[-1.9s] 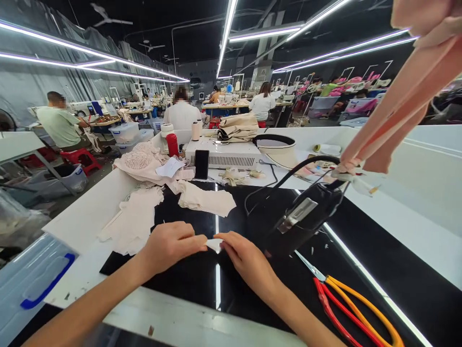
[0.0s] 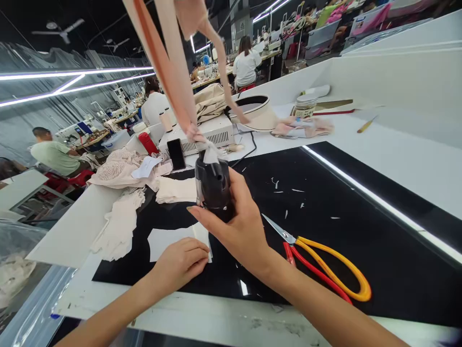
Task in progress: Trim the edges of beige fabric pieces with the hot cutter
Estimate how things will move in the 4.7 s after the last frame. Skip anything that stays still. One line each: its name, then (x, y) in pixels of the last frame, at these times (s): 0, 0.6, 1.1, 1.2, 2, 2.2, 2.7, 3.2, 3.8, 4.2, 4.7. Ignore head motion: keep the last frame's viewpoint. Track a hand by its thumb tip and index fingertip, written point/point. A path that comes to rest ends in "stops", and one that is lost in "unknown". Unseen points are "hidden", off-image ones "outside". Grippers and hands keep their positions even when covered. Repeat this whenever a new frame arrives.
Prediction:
pale beige fabric piece: (180, 239) (190, 241) (194, 244) stops
black handheld hot cutter: (214, 188) (241, 211) (226, 214) (224, 214) (223, 215) (223, 214) (225, 213) (223, 212) (224, 213) (224, 212) (227, 211)
left hand: (205, 255)/(210, 260) (219, 259)/(225, 262) (228, 261)/(231, 266) (229, 262)/(232, 266) (230, 254)/(231, 262) (229, 257)/(232, 265) (225, 261)/(231, 266) stops
right hand: (190, 204)/(209, 169) (213, 226)/(229, 201) (214, 224)/(233, 193) (214, 223)/(232, 193) (216, 225)/(231, 196) (216, 226)/(232, 196) (216, 226)/(231, 197) (215, 226)/(231, 196) (216, 226)/(231, 196) (216, 224)/(232, 196) (218, 222)/(234, 195)

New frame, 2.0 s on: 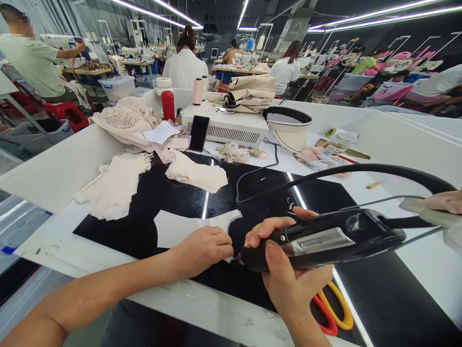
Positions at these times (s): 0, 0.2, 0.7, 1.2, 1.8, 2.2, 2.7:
black handheld hot cutter: (321, 241) (323, 240) (330, 241) stops
left hand: (226, 249)/(225, 257) (225, 251)/(225, 259) (221, 255)/(224, 260) stops

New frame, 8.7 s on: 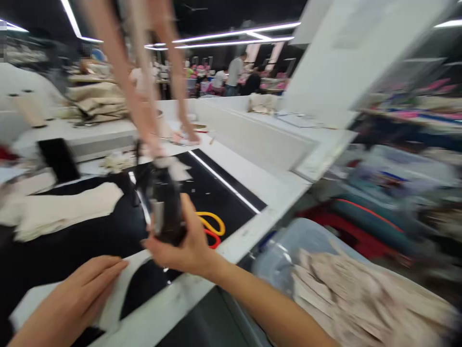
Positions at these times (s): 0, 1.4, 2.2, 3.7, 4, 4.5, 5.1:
black handheld hot cutter: (166, 204) (172, 188) stops
right hand: (128, 246)/(156, 216) (143, 211)/(157, 194) (145, 208)/(158, 191) (146, 213)/(158, 188) (146, 214)/(158, 189) (147, 202)/(162, 183) (148, 202)/(160, 184)

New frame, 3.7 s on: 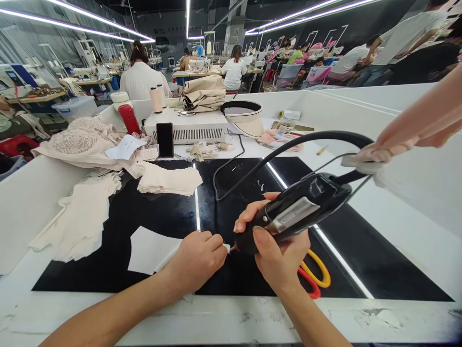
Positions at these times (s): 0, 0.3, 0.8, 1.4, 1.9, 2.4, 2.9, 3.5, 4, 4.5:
black handheld hot cutter: (296, 210) (295, 210) (294, 206) (290, 205) (293, 213) (299, 215) (294, 215) (280, 211) (296, 213) (275, 202)
left hand: (221, 245)/(217, 260) (221, 246)/(217, 260) (219, 246)/(217, 259) (222, 247)/(219, 257) (224, 248)/(220, 254) (208, 251)/(212, 257) (210, 251)/(214, 256) (208, 258)/(213, 258) (210, 252)/(213, 259) (211, 252)/(213, 258)
right hand: (252, 223)/(266, 199) (251, 224)/(265, 199) (254, 210)/(270, 193) (251, 209)/(267, 194) (250, 218)/(265, 200) (253, 222)/(269, 202) (252, 222)/(269, 202) (241, 218)/(260, 211) (252, 219)/(268, 200) (235, 211)/(249, 191)

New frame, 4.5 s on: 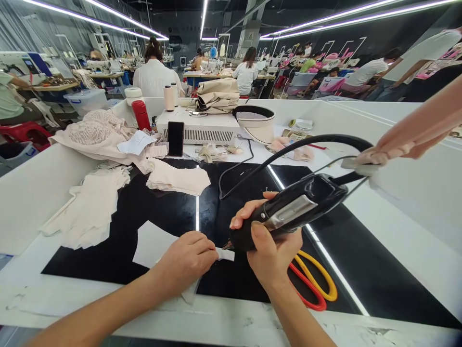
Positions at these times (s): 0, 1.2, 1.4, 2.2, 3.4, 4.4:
pale beige fabric piece: (165, 245) (164, 245) (163, 244) (163, 245) (176, 240) (182, 242)
black handheld hot cutter: (292, 210) (298, 212) (306, 217) (287, 218) (311, 250) (315, 254)
left hand: (215, 254)/(217, 260) (213, 253)/(216, 257) (214, 253)/(216, 255) (215, 251)/(215, 255) (190, 257)/(205, 255) (221, 319)/(219, 262)
right hand: (249, 215)/(264, 197) (254, 215)/(271, 199) (257, 217)/(272, 200) (245, 221)/(261, 205) (255, 246)/(275, 224) (253, 253)/(270, 228)

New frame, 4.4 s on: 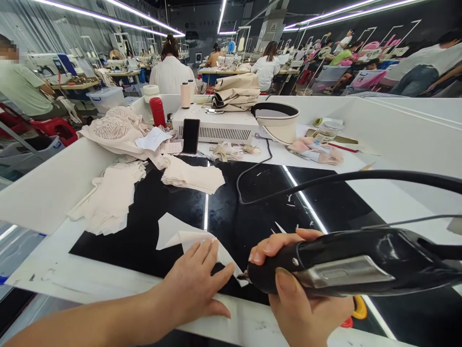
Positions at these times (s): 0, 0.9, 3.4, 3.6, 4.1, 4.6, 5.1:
pale beige fabric piece: (193, 239) (196, 238) (210, 235) (211, 248) (211, 243) (211, 237) (209, 239)
black handheld hot cutter: (350, 266) (329, 229) (325, 227) (369, 248) (348, 255) (351, 261) (352, 260)
left hand: (231, 320)/(231, 263) (229, 326)/(235, 267) (217, 268)/(211, 254) (198, 255)/(201, 262) (229, 277)/(227, 281) (225, 274)/(229, 269) (224, 281)/(229, 273)
right hand: (274, 257)/(294, 233) (268, 229)/(288, 210) (279, 224)/(282, 206) (303, 243)/(311, 220) (286, 255)/(299, 227) (284, 258)/(299, 229) (283, 258)/(297, 230)

